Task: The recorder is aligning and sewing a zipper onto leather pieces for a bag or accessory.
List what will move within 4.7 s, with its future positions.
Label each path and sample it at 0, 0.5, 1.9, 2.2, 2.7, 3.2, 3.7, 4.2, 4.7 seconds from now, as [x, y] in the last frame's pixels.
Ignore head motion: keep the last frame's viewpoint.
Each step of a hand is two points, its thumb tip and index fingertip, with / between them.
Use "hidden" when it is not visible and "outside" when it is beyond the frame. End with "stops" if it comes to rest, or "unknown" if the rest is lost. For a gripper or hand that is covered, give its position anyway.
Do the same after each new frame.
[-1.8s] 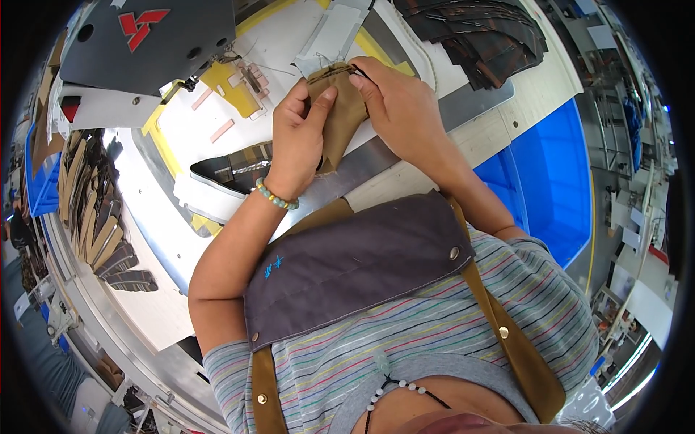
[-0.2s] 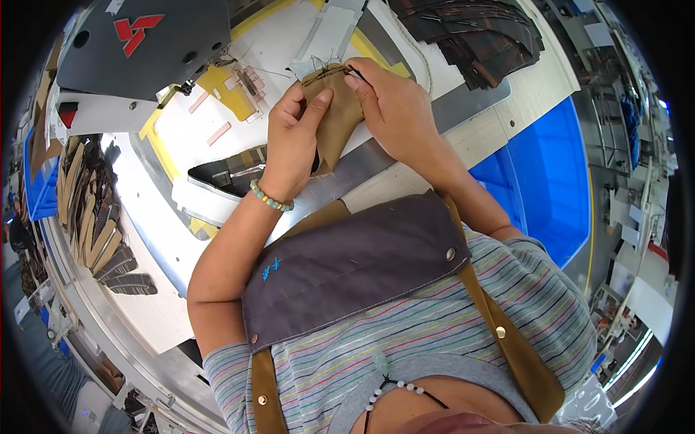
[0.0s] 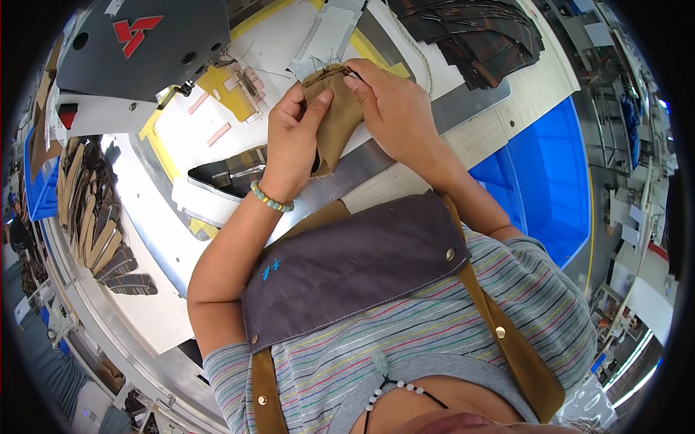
tan and plaid zipper panel: [337, 114] [338, 116] [342, 118] [343, 118] [343, 118] [345, 120] [341, 127] stops
green-handled thread snips: [354, 73] hidden [353, 73] [354, 72] [355, 74] [356, 80] [359, 87] [344, 83] [343, 82]
left hand: [329, 93]/[335, 87] [332, 98]/[337, 102] [334, 97]/[340, 95] [332, 97]/[340, 95] [332, 96]/[340, 92] [337, 99]/[343, 102] [336, 96]/[341, 94] [336, 99]/[343, 100] [338, 98]/[343, 101]
right hand: [351, 82]/[349, 70] [348, 83]/[354, 76] [355, 82]/[353, 72] [355, 83]/[352, 72] [355, 83]/[351, 70] [352, 82]/[356, 78] [351, 98]/[347, 62] [344, 104]/[342, 64] [343, 105]/[340, 64]

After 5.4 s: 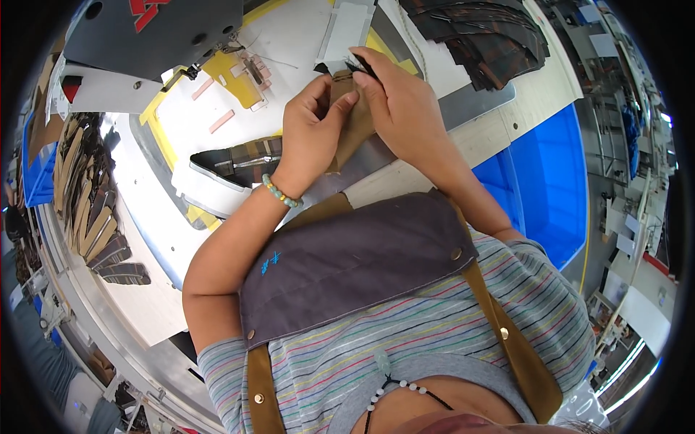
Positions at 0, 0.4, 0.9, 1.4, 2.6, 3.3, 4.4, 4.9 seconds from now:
green-handled thread snips: [364, 66] [353, 75] [352, 67] [372, 76] [353, 75] stops
left hand: [349, 99]/[347, 100] [349, 96]/[348, 93] [355, 100]/[352, 100] [340, 84]/[340, 80] [341, 83]/[345, 78] [344, 89]/[349, 86] stops
right hand: [360, 79]/[357, 59] [357, 91]/[351, 60] [354, 86]/[356, 66] [359, 86]/[360, 59] [354, 84]/[367, 75] [358, 86]/[369, 84] [353, 91]/[366, 80] [354, 92]/[371, 90]

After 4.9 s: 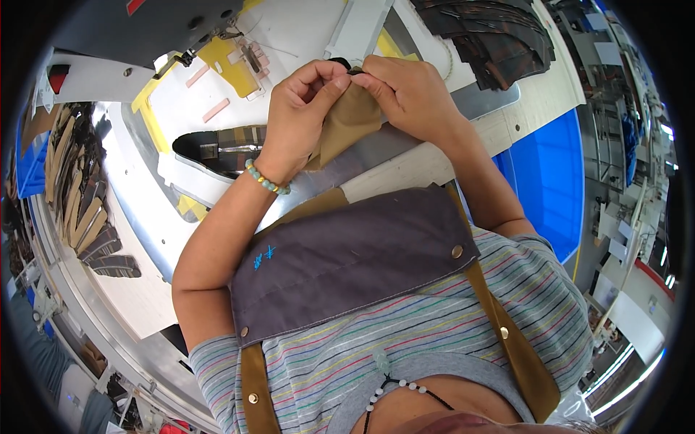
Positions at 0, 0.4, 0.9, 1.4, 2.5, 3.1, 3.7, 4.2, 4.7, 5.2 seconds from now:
tan and plaid zipper panel: [350, 117] [350, 108] [339, 82] [342, 141] [308, 140] [329, 132] [339, 150] stops
green-handled thread snips: [357, 71] [411, 39] [398, 68] [377, 96] [388, 80] [373, 66] [374, 81] [378, 68] [352, 84] [352, 78]
left hand: [344, 83]/[349, 75] [339, 74]/[344, 72] [364, 88]/[355, 63] [319, 130]/[317, 107] [310, 118]/[332, 107] [276, 122]/[259, 121] [317, 88]/[312, 93] [315, 81]/[321, 83] [315, 90]/[318, 88] [323, 99]/[320, 93]
right hand: [356, 84]/[374, 83] [390, 41]/[395, 55] [366, 77]/[367, 73] [345, 110]/[328, 101] [349, 80]/[334, 91] [342, 80]/[351, 74] [338, 88]/[345, 84] [346, 82]/[350, 91] [346, 101]/[357, 81] [350, 93]/[361, 77]

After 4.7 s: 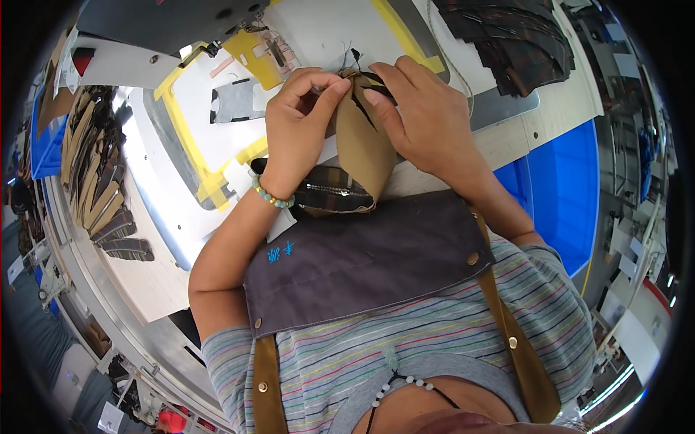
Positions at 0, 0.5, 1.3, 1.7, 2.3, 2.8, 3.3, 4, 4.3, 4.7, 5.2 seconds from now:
tan and plaid zipper panel: [364, 146] [366, 146] [372, 148] [370, 140] [375, 136] [380, 134] [385, 141] [387, 141] [385, 139] [392, 143] [400, 132]
green-handled thread snips: [377, 82] [377, 76] [373, 75] [467, 68] [411, 72] [425, 70] [389, 78] [387, 79] [383, 75] [387, 72] [433, 66]
left hand: [340, 86]/[343, 84] [347, 96]/[345, 90] [356, 99]/[351, 97] [353, 93]/[348, 94] [340, 89]/[344, 89] [354, 72]/[362, 82] [361, 80]/[365, 90] [364, 83]/[366, 91] [365, 86]/[365, 92] [373, 93]/[371, 99] [361, 83]/[369, 91]
right hand: [370, 99]/[382, 80] [374, 92]/[386, 76] [373, 88]/[378, 69] [439, 58]/[433, 49] [379, 81]/[377, 84] [386, 73]/[387, 69] [384, 91]/[400, 81] [392, 93]/[403, 86] [386, 91]/[399, 88] [387, 85]/[397, 84] [398, 64]/[404, 72]

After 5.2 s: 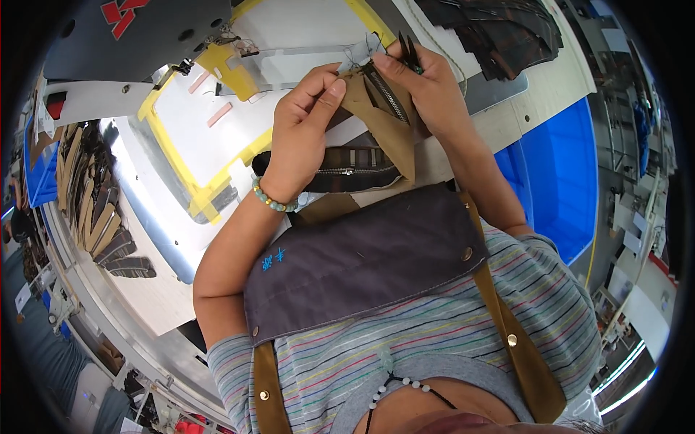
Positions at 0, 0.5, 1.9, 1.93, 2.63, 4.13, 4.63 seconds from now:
tan and plaid zipper panel: [382, 130] [375, 129] [385, 142] [384, 142] [390, 114] [366, 191] [340, 188]
green-handled thread snips: [410, 59] [378, 75] [406, 71] [405, 72] [474, 53] [453, 46] [446, 29]
left hand: [337, 84]/[347, 92] [335, 83]/[347, 91] [354, 97]/[347, 111] [354, 95]/[346, 110] [336, 119]/[341, 132] [381, 124]/[387, 64] [317, 71]/[321, 87]
right hand: [373, 60]/[381, 68] [374, 84]/[387, 65] [365, 80]/[380, 81] [364, 79]/[380, 78] [459, 25]/[448, 23] outside/[402, 6] [382, 35]/[370, 31]

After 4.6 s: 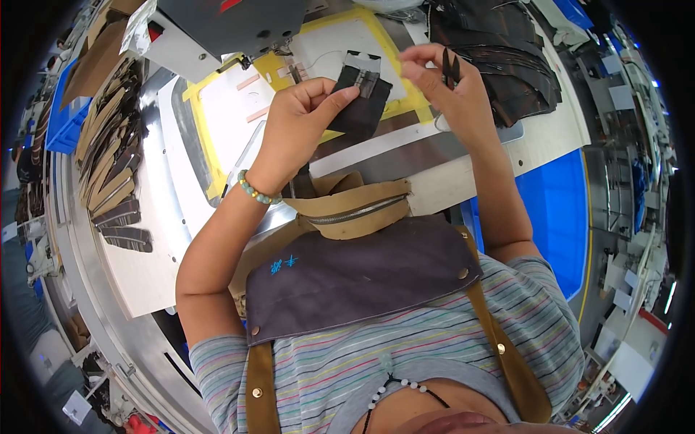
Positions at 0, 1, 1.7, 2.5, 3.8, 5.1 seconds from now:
tan and plaid zipper panel: [350, 190] [340, 192] [335, 192] [333, 194] [327, 193] [340, 188]
green-handled thread snips: [451, 72] [386, 120] [425, 95] [381, 131] [379, 104] [406, 91]
left hand: [349, 91]/[349, 105] [335, 129]/[339, 137] [318, 135]/[319, 148] [333, 145]/[330, 153] [325, 137]/[326, 138] [338, 152]/[338, 134]
right hand: [403, 71]/[394, 68] [358, 132]/[362, 117] [396, 96]/[404, 104] [353, 141]/[360, 148] [346, 110]/[350, 100] [383, 65]/[378, 82]

